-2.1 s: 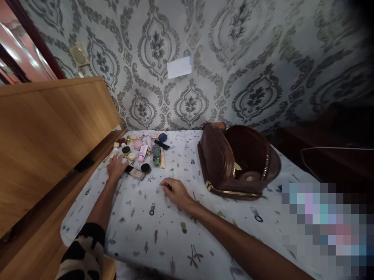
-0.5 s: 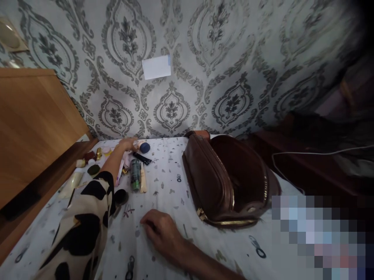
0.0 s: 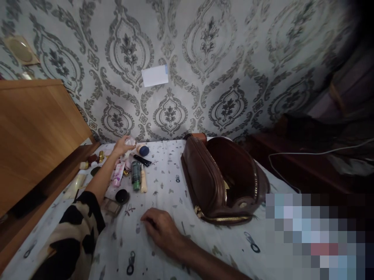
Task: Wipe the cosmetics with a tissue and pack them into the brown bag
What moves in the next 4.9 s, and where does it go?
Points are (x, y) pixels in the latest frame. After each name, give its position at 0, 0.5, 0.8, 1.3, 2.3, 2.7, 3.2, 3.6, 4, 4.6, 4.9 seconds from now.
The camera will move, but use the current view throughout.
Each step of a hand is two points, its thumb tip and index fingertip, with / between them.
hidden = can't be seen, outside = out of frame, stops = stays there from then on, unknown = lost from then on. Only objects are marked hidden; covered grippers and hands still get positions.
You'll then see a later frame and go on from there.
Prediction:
round pink cosmetic jar: (130, 142) (146, 193) (152, 206) (157, 209) (157, 219) (150, 217) (152, 216) (147, 231) (146, 224) (151, 218) (146, 234)
crumpled white tissue: hidden (134, 209) (127, 224) (148, 216) (144, 228) (131, 214) (139, 218) (128, 216) (126, 216) (133, 214) (137, 214)
left hand: (135, 147)/(130, 138) (148, 205)/(148, 178) (141, 209)/(139, 185) (161, 220)/(160, 196) (153, 221)/(158, 202) (143, 206)/(151, 200) (146, 213)/(147, 201) (138, 210)/(152, 208) (133, 207)/(142, 204) unknown
right hand: (147, 224)/(139, 223) (152, 200)/(146, 193) (159, 201)/(147, 207) (157, 211)/(152, 213) (150, 236)/(155, 202) (148, 238)/(156, 206) (156, 223)/(153, 209) (153, 235)/(152, 199) (148, 242)/(148, 221) (158, 222)/(158, 212) (150, 235)/(148, 209)

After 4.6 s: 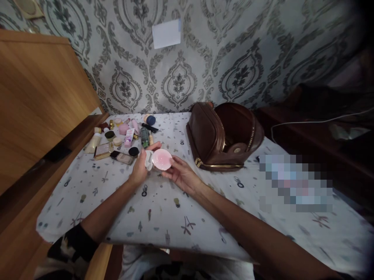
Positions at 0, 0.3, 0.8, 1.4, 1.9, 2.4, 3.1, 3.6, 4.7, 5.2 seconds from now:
round pink cosmetic jar: (162, 160) (158, 170) (158, 170) (161, 167) (165, 167) (165, 168) (163, 159) (162, 163) (170, 156) (163, 157)
crumpled white tissue: (148, 156) (151, 156) (147, 157) (148, 158) (158, 165) (160, 168) (153, 163) (150, 159) (161, 167) (153, 158)
right hand: (169, 159)/(168, 157) (162, 167)/(159, 156) (159, 173)/(163, 166) (162, 174)/(161, 163) (162, 171)/(166, 171) (162, 173)/(162, 169) (169, 159)/(167, 160) (168, 161)/(163, 158) (176, 151)/(165, 160) (171, 155)/(166, 159)

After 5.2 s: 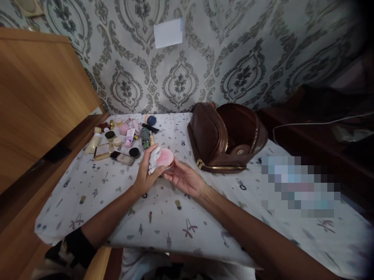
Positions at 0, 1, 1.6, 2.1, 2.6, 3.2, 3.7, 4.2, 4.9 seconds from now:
round pink cosmetic jar: (165, 159) (161, 174) (162, 168) (160, 161) (168, 167) (160, 172) (156, 174) (159, 170) (165, 165)
crumpled white tissue: (154, 159) (144, 159) (153, 164) (155, 164) (158, 165) (152, 161) (150, 160) (151, 151) (156, 154)
left hand: (163, 165)/(158, 146) (155, 154)/(159, 163) (160, 158)/(165, 152) (180, 180)/(185, 167) (160, 161)/(168, 151) (149, 147)/(159, 156) (142, 146)/(154, 153) (146, 150)/(151, 144) (154, 159)/(158, 146)
right hand: (173, 157)/(168, 160) (163, 172)/(158, 168) (172, 155)/(158, 158) (180, 151)/(161, 160) (172, 154)/(162, 161) (155, 179)/(160, 165) (163, 171)/(157, 174) (166, 162)/(156, 168) (171, 156)/(160, 163)

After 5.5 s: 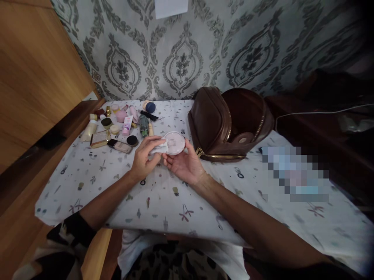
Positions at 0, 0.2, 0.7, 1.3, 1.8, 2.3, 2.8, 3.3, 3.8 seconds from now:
round pink cosmetic jar: (174, 143) (172, 144) (173, 139) (171, 143) (171, 141) (162, 152) (166, 144) (167, 146) (167, 148)
crumpled white tissue: (160, 148) (156, 144) (163, 152) (153, 144) (154, 146) (152, 142) (168, 156) (153, 144) (155, 145)
left hand: (158, 150)/(166, 142) (158, 145)/(160, 136) (163, 151)/(168, 143) (155, 141)/(159, 137) (157, 144)/(159, 137) (152, 141)/(155, 135) (168, 158)/(174, 152) (157, 142)/(157, 134) (157, 140)/(161, 140)
right hand: (183, 137)/(170, 144) (181, 138)/(169, 143) (173, 145)/(177, 137) (166, 153)/(179, 134) (171, 148)/(178, 129) (159, 164)/(163, 139) (168, 153)/(172, 139) (168, 150)/(165, 144) (174, 142)/(162, 145)

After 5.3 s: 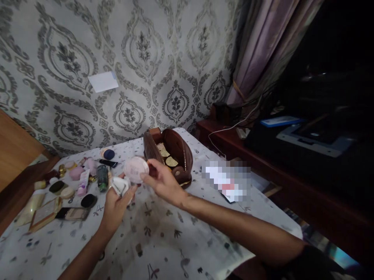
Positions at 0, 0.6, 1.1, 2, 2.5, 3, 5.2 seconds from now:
round pink cosmetic jar: (136, 170) (164, 131) hidden hidden hidden hidden hidden
crumpled white tissue: (120, 186) (166, 142) (167, 153) (168, 154) (168, 153) (167, 151) (161, 146)
left hand: (135, 184)/(134, 177) (160, 145)/(163, 145) (166, 149)/(169, 148) (161, 154)/(168, 152) (160, 154)/(166, 153) (160, 152)/(163, 152) (157, 148)/(157, 148)
right hand: (137, 174)/(141, 171) (167, 132)/(168, 131) (166, 138)/(163, 136) (166, 139)/(165, 139) unknown

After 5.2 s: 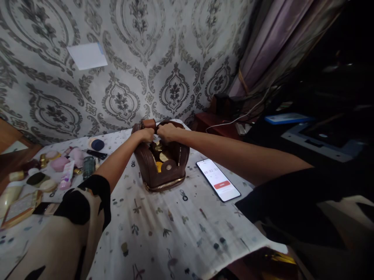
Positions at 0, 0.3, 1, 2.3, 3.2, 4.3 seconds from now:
crumpled white tissue: (155, 138) (157, 143) hidden (155, 150) (156, 128) (111, 187)
left hand: (151, 140)/(150, 140) (153, 143)/(159, 141) unknown
right hand: (165, 141)/(161, 136) (165, 139)/(161, 135) (167, 140)/(162, 135) (165, 137)/(161, 135) (164, 138)/(161, 136) (154, 137)/(156, 132)

